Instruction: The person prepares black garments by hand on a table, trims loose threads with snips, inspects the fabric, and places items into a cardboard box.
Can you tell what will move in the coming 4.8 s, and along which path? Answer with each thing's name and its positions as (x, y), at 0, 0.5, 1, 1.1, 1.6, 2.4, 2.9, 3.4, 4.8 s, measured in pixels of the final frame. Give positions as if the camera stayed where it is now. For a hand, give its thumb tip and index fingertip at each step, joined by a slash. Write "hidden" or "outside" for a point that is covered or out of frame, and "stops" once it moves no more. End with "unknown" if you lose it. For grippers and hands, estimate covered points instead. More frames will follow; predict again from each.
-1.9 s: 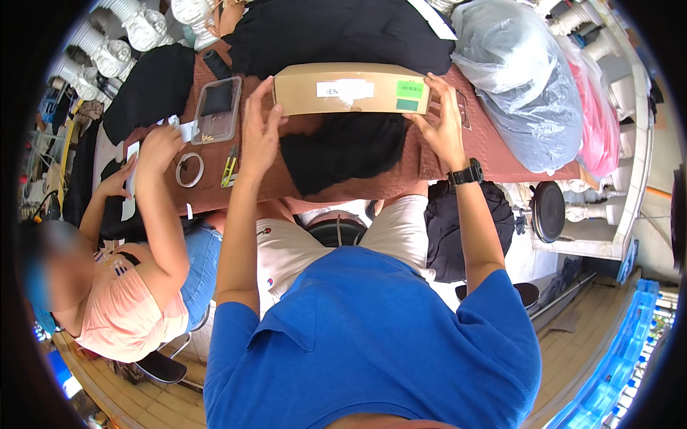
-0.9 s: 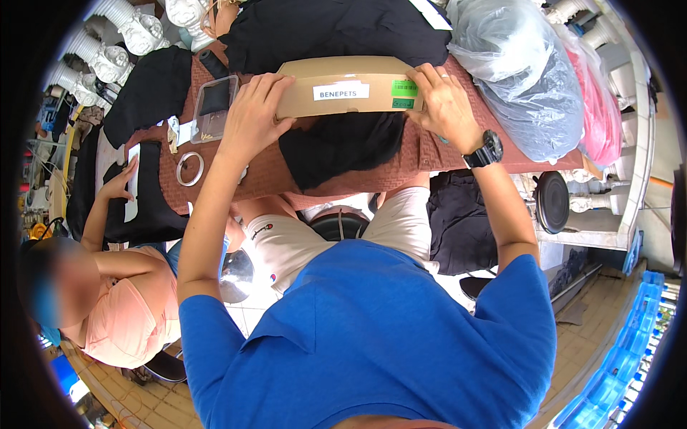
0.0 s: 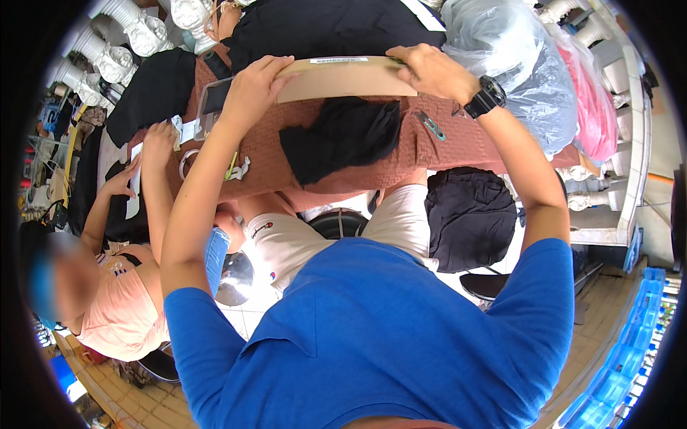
brown cardboard box with labels: (346, 78) (350, 82) (346, 88) (352, 86) (346, 90) (351, 97) (353, 92) (347, 85) (348, 48)
small black plastic device: hidden (317, 78) (317, 78) (317, 85) (396, 115) (437, 86) stops
left hand: (291, 76)/(291, 58) (290, 47)/(285, 45) (285, 19)/(275, 17) (291, 14)/(282, 11) (287, 26)/(280, 25) (285, 62)/(283, 59) (283, 89)/(286, 75) (282, 97)/(280, 63) (289, 69)/(302, 10)
right hand: (405, 71)/(394, 50) (399, 109)/(414, 105) (337, 98)/(345, 88) (324, 90)/(330, 82) (418, 121)/(421, 115) (428, 100)/(425, 87) (400, 116)/(424, 82) (420, 95)/(429, 88) (407, 55)/(419, 40)

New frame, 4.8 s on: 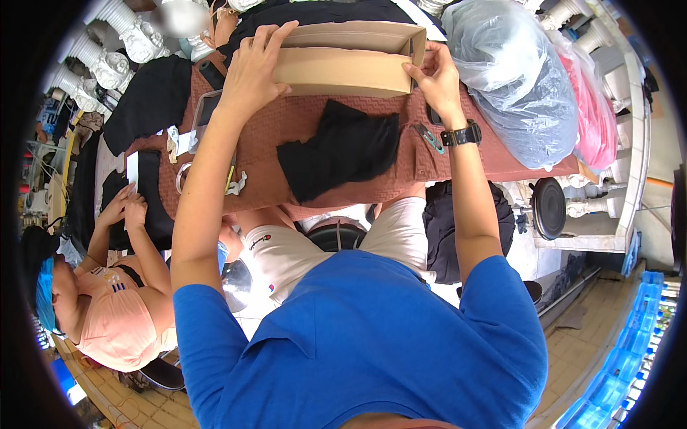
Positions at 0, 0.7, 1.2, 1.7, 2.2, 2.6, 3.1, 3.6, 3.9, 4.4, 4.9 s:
brown cardboard box with labels: (346, 61) (352, 58) (347, 59) (346, 58) (345, 59) (346, 61) (341, 72) (334, 75) outside outside outside
left hand: (285, 82)/(297, 21) (319, 57)/(323, 9) (321, 26)/(333, 17) (292, 80)/(311, 17) (302, 74)/(311, 15) (296, 70)/(302, 17) (289, 84)/(288, 43) (269, 90)/(278, 42) (251, 32)/outside (302, 170)/(291, 155) (301, 180)/(294, 172)
right hand: (406, 67)/(419, 51) (404, 73)/(417, 41) (411, 65)/(413, 48) (411, 61)/(419, 40) (398, 51)/(423, 20) (407, 57)/(416, 29) (395, 98)/(405, 68) (405, 112)/(408, 62) (422, 36)/outside outside outside

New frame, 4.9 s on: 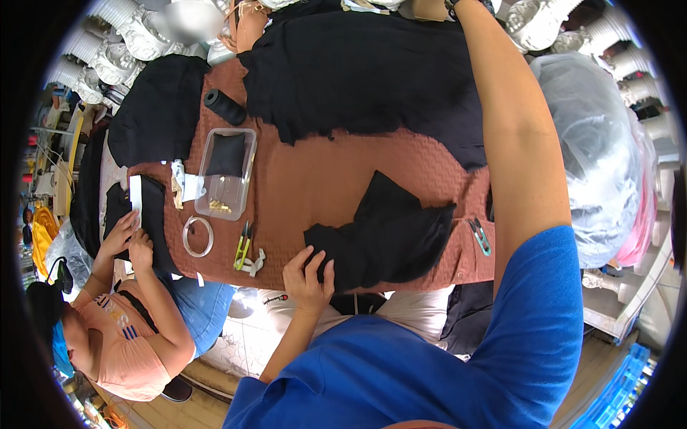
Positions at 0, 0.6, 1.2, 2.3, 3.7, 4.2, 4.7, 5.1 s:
left hand: (328, 261)/(321, 254) (327, 270)/(323, 264) (326, 274)/(321, 271) (327, 274)/(323, 271) (324, 276)/(319, 273) (326, 267)/(319, 262) (329, 252)/(319, 248) (328, 250)/(318, 246)
right hand: outside outside outside (419, 13)/outside (411, 7)/(413, 1) (420, 17)/(420, 15) (524, 197)/(528, 197) (490, 193)/(503, 190)

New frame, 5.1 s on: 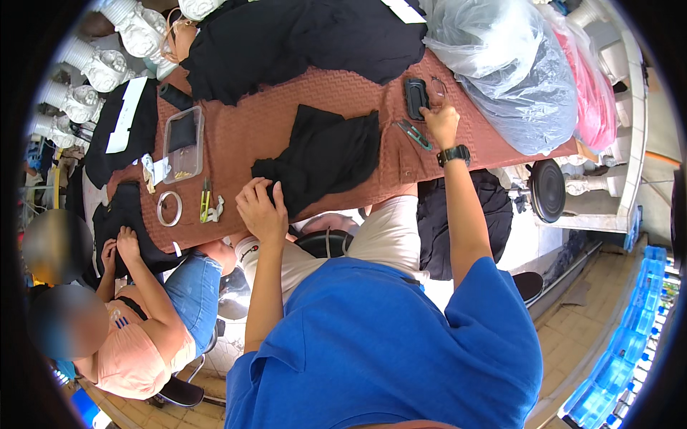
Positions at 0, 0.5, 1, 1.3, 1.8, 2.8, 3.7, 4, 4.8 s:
small black plastic device: (415, 99) (445, 57) (430, 63) (440, 77) stops
black fabric garment piece: (322, 156) (322, 156) (322, 156) (312, 156) (300, 134) (295, 175) (326, 162) (303, 145) (293, 141)
left hand: (278, 182)/(269, 182) (282, 181)/(272, 179) (263, 173)/(250, 164) (244, 149)/(243, 150) (159, 126)/(169, 126) (203, 216)/(223, 202) (250, 159)/(251, 167) (155, 181)/(187, 158) (142, 97)/(159, 100)
right hand: (422, 105)/(436, 100) (447, 68)/(445, 61) (429, 78)/(432, 70) (362, 135)/(359, 124) (401, 70)/(387, 75) (293, 234)/(285, 199) (395, 96)/(380, 95) (434, 76)/(414, 69) (455, 1)/outside

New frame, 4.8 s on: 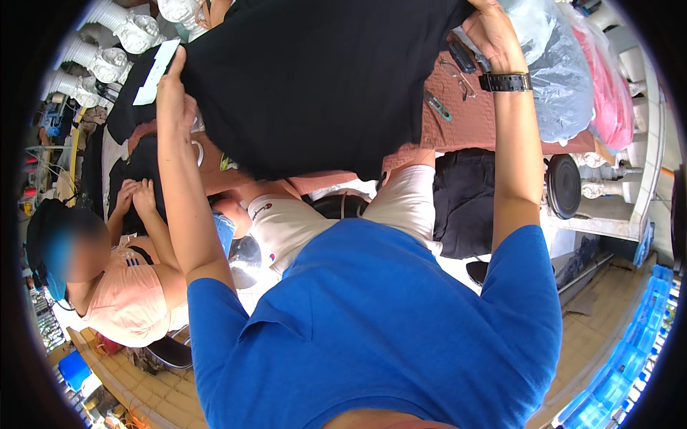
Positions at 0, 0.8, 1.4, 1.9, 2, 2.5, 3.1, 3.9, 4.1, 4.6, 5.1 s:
black fabric garment piece: (317, 91) (331, 118) (329, 120) (330, 118) (330, 117) (329, 117) (323, 116) (326, 109) (326, 110) stops
small white tape label: (363, 83) (363, 83) (367, 121) (368, 121) (368, 122) (386, 108) (313, 93) hidden hidden hidden hidden
left hand: (178, 50)/(192, 56) (314, 125)/(312, 114) (368, 133)/(365, 107) (366, 136)/(363, 122) (366, 136)/(363, 122) (366, 133)/(362, 121) (319, 135)/(317, 125) (330, 144)/(320, 127) (327, 144)/(316, 128) (323, 133)/(321, 123) (326, 146)/(323, 137)
right hand: outside (388, 112)/(387, 108) (372, 115)/(372, 112) (372, 119)/(371, 115) (373, 120)/(372, 117) (389, 110)/(390, 107) (319, 94)/(322, 92) (230, 93)/(237, 89) (224, 96)/(239, 83) (388, 77)/(392, 73) (368, 50)/(374, 47)

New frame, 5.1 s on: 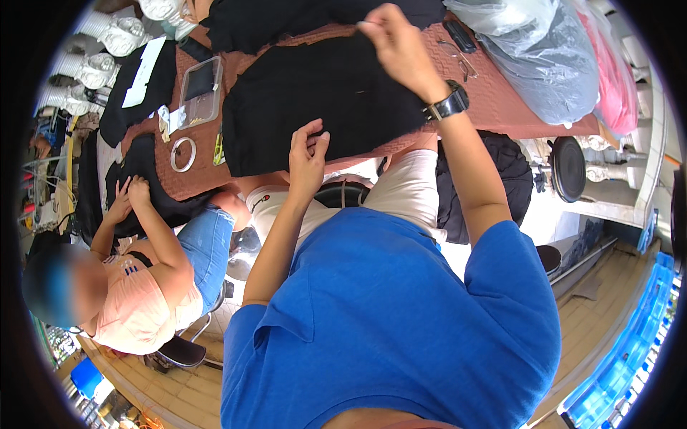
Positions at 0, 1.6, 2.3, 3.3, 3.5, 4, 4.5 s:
small black plastic device: (459, 35) (459, 35) (459, 35) (459, 35) (459, 35) (454, 29) (450, 22)
black fabric garment piece: (322, 99) (384, 67) (511, 133) (507, 190) (475, 183) stops
left hand: (322, 132)/(319, 122) (217, 50)/(218, 44) (368, 37)/(369, 23) (450, 241)/(459, 236) (433, 231)/(443, 218) (349, 159)/(353, 147) (298, 173)/(296, 157)
right hand: (362, 29)/(369, 26) (575, 43)/(556, 24) (660, 177)/(657, 163) (577, 216)/(580, 219) (548, 193)/(555, 192) (457, 44)/(462, 39) (454, 37)/(463, 24)

